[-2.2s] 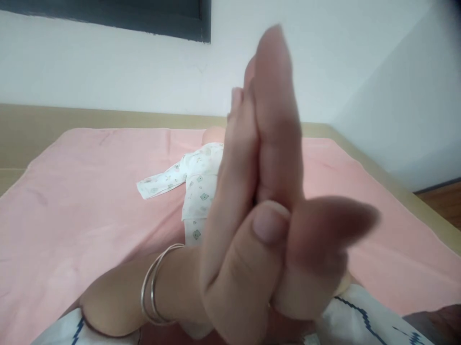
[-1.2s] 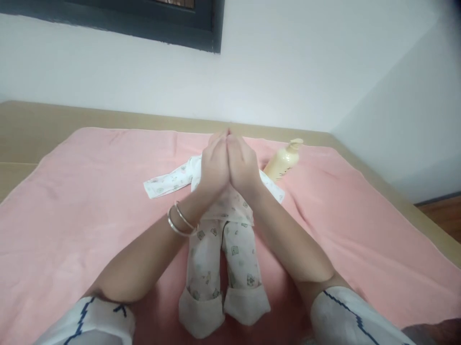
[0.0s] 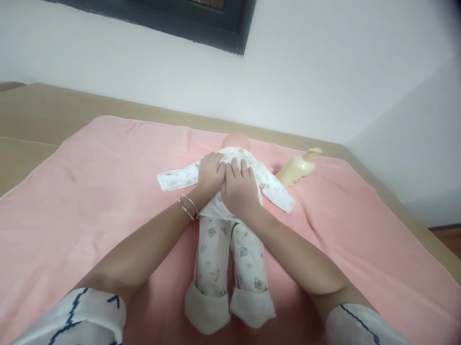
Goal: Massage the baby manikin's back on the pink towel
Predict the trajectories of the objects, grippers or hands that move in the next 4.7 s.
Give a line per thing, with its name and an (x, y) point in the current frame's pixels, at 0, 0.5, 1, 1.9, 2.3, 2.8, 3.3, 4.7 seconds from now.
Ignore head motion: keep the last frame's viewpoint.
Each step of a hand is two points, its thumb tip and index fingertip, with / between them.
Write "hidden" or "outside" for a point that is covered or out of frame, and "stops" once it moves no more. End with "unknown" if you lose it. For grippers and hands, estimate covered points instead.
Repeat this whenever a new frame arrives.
right hand: (225, 177)/(226, 162) (236, 163)/(236, 153) (236, 164)/(236, 153) (226, 173)/(223, 161) (231, 166)/(233, 153) (225, 178)/(222, 162) (232, 169)/(242, 155) (234, 165)/(232, 153)

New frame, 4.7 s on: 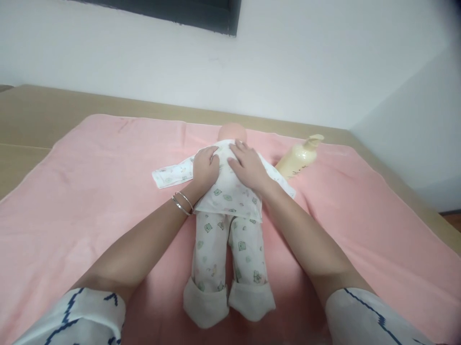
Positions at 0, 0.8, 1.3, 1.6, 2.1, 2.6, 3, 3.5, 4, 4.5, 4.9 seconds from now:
left hand: (214, 157)/(220, 148) (220, 154)/(220, 147) (225, 162)/(226, 167) (225, 159)/(225, 169) (223, 150)/(226, 157) (226, 164)/(232, 162) (227, 154)/(224, 156) (229, 165)/(225, 169) unknown
right hand: (230, 158)/(228, 146) (233, 156)/(237, 144) (233, 156)/(237, 149) (233, 156)/(239, 152) (231, 164)/(239, 162) (233, 157)/(238, 149) (233, 162)/(238, 166) (237, 153)/(238, 156) (237, 153)/(238, 155) (234, 166)/(239, 163) (236, 170)/(235, 169)

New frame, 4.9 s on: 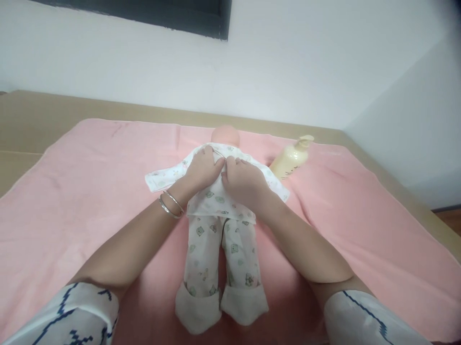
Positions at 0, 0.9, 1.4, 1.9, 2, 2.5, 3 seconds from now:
left hand: (221, 158)/(216, 155) (221, 158)/(214, 151) (222, 159)/(216, 146) (218, 171)/(218, 179) (212, 163)/(214, 172) (217, 162)/(218, 166) (217, 166)/(221, 174)
right hand: (228, 172)/(228, 171) (228, 157)/(233, 153) (226, 167)/(234, 156) (228, 159)/(235, 152) (226, 164)/(234, 163) (227, 160)/(233, 159) (227, 163)/(234, 153)

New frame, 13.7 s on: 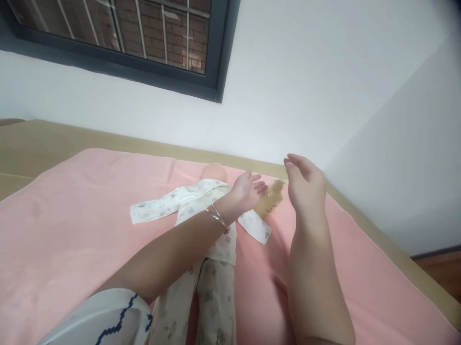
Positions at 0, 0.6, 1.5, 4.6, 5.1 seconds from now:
left hand: (249, 170)/(261, 175) (228, 178)/(240, 179) (244, 176)/(263, 180) (68, 145)/(128, 132) unknown
right hand: (288, 164)/(285, 155) (273, 169)/(276, 162) (269, 171)/(266, 184) unknown

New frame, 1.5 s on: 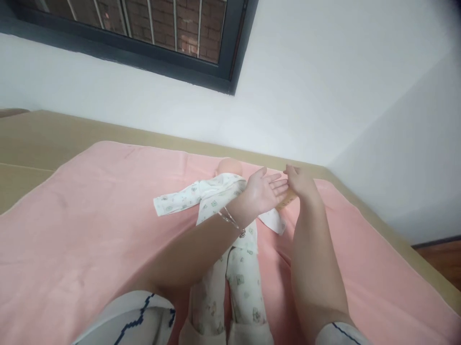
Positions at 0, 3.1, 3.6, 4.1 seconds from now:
left hand: (267, 169)/(284, 173) (154, 138)/(178, 125) unknown
right hand: (288, 165)/(282, 177) outside/(180, 223) (292, 286)/(233, 179) unknown

